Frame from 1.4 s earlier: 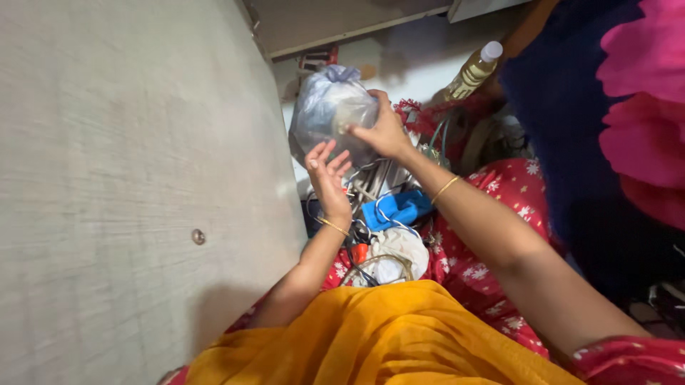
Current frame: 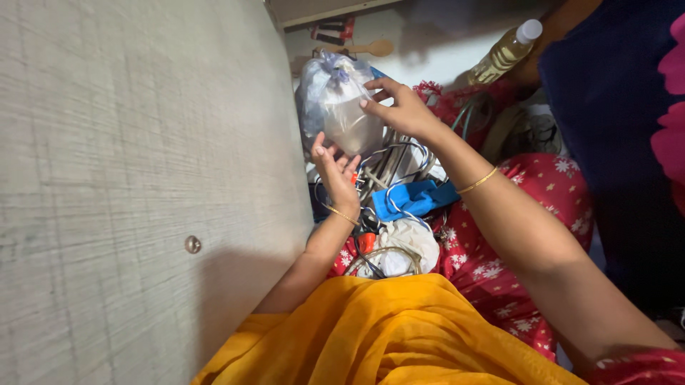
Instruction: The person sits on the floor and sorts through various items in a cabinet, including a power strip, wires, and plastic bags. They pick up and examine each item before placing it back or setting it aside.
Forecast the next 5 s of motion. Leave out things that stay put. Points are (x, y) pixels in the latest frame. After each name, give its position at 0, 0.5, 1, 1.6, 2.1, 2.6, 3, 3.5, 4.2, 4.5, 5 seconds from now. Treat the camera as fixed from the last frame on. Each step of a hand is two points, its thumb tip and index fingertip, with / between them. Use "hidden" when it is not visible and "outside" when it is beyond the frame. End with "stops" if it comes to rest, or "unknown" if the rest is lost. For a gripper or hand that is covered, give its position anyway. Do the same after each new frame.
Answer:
knotted translucent plastic bag: (339, 105) (338, 105) (345, 115) (353, 122) (363, 112) (360, 109) (362, 107) (361, 109) (361, 109) (359, 110) (359, 116)
left hand: (317, 150)/(321, 135) (322, 152)/(323, 136) (362, 153)/(321, 140) (370, 157)/(331, 135) (377, 134)/(356, 107) (371, 101)/(369, 98) (372, 107)/(371, 99) (370, 113)/(370, 105) (366, 114)/(368, 106) (365, 119)/(368, 111) (374, 111)/(372, 102)
right hand: (362, 105)/(367, 87) (353, 116)/(371, 86) (373, 145)/(377, 140) (375, 112)/(364, 83) (382, 96)/(379, 96) (407, 76)/(402, 76) (402, 96)/(401, 91) (380, 107)/(379, 91) (381, 108)/(380, 93) (382, 107)/(375, 86) (382, 106)/(388, 93)

